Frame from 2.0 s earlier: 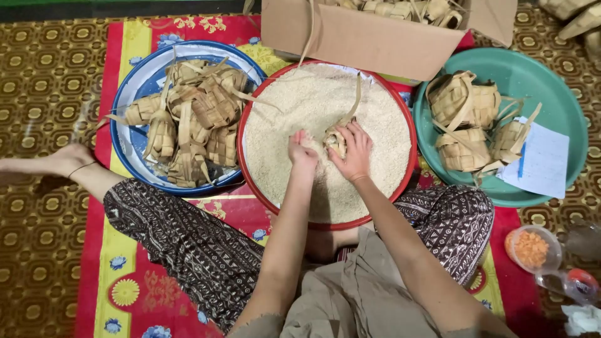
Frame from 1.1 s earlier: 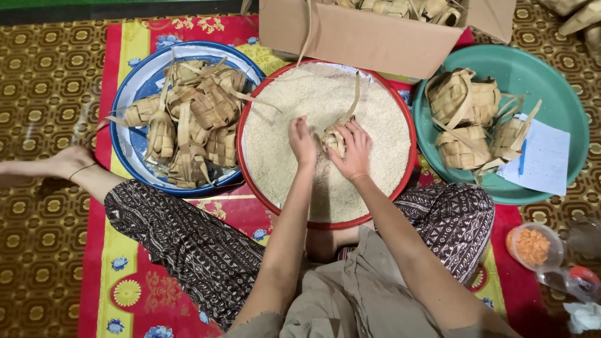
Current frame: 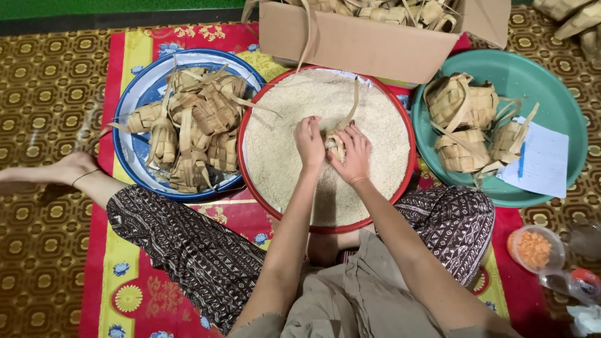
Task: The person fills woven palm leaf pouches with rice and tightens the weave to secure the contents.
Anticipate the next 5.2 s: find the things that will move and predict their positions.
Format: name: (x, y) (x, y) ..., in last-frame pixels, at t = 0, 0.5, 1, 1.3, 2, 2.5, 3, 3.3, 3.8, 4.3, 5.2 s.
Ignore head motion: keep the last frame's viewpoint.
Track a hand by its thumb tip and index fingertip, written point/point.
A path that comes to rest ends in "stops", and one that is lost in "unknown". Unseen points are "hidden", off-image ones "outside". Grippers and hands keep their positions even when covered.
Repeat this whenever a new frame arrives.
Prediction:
left hand: (316, 120)/(320, 120) (298, 132)/(304, 128) (334, 109)/(349, 105) (311, 119)/(315, 115) (328, 112)/(340, 115) (318, 131)/(318, 126) (295, 139)/(302, 142) (316, 120)/(330, 122) (311, 130)/(310, 125) (299, 133)/(305, 135) (317, 129)/(317, 125)

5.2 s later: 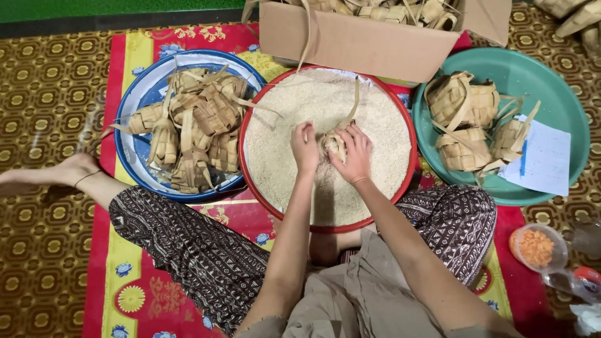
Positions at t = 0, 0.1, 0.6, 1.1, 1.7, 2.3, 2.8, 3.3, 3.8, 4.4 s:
left hand: (315, 128)/(314, 124) (312, 135)/(315, 133) (307, 116)/(324, 123) (316, 123)/(317, 118) (294, 124)/(303, 128) (321, 128)/(322, 124) (298, 125)/(306, 130) (325, 126)/(331, 127) (298, 129)/(305, 129) (317, 116)/(326, 117)

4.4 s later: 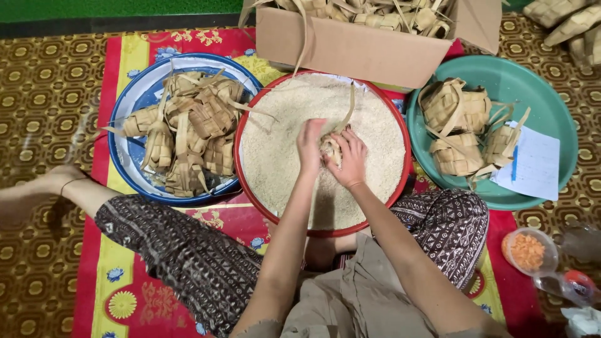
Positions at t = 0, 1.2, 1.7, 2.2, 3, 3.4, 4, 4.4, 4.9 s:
left hand: (312, 119)/(321, 121) (321, 123)/(327, 119) (304, 132)/(307, 131) (329, 122)/(336, 125) (289, 136)/(295, 139) (326, 114)/(338, 121) (297, 137)/(306, 132) (310, 121)/(325, 127) (320, 136)/(327, 130)

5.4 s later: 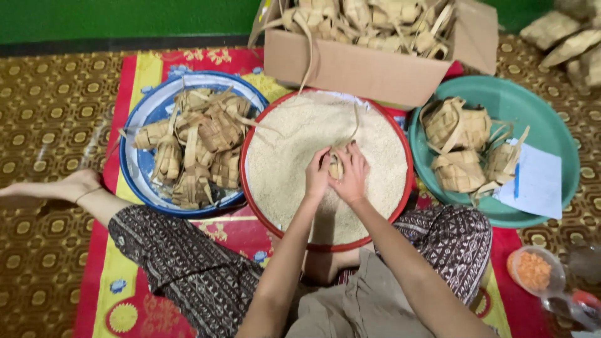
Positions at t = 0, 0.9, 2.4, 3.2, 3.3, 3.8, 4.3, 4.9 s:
left hand: (329, 155)/(331, 147) (328, 132)/(339, 138) (293, 143)/(300, 147) (309, 147)/(311, 147) (299, 148)/(307, 146) (319, 138)/(324, 137) (296, 146)/(304, 145) (321, 134)/(328, 125)

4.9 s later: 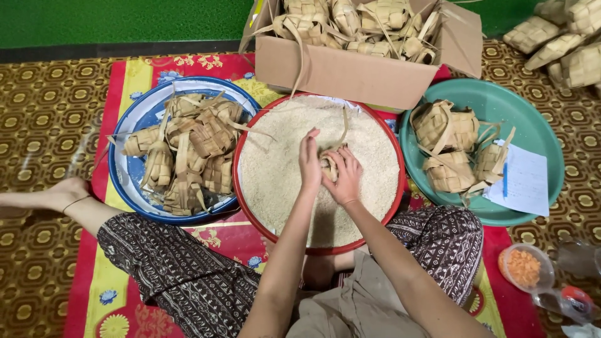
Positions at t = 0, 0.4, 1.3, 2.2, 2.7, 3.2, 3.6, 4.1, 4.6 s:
left hand: (314, 139)/(320, 130) (300, 149)/(305, 147) (298, 152)/(305, 149) (300, 152)/(306, 152) (291, 146)/(300, 149) (307, 149)/(309, 148) (292, 147)/(299, 149) (296, 152)/(299, 147) (280, 153)/(292, 152)

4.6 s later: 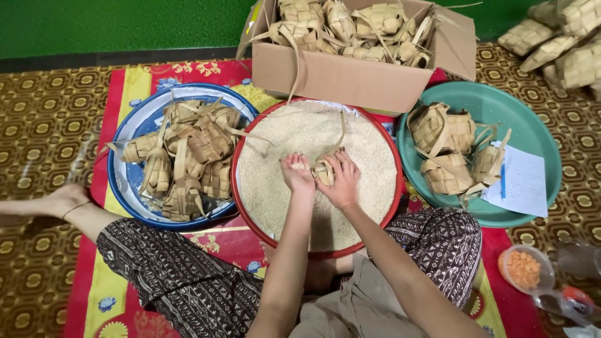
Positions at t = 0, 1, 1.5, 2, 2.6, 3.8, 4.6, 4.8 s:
left hand: (278, 157)/(290, 156) (309, 176)/(299, 161) (314, 165)/(302, 148) (311, 159)/(302, 146) (302, 161)/(301, 150) (306, 158)/(302, 164) (304, 166)/(304, 165) (305, 168)/(304, 165)

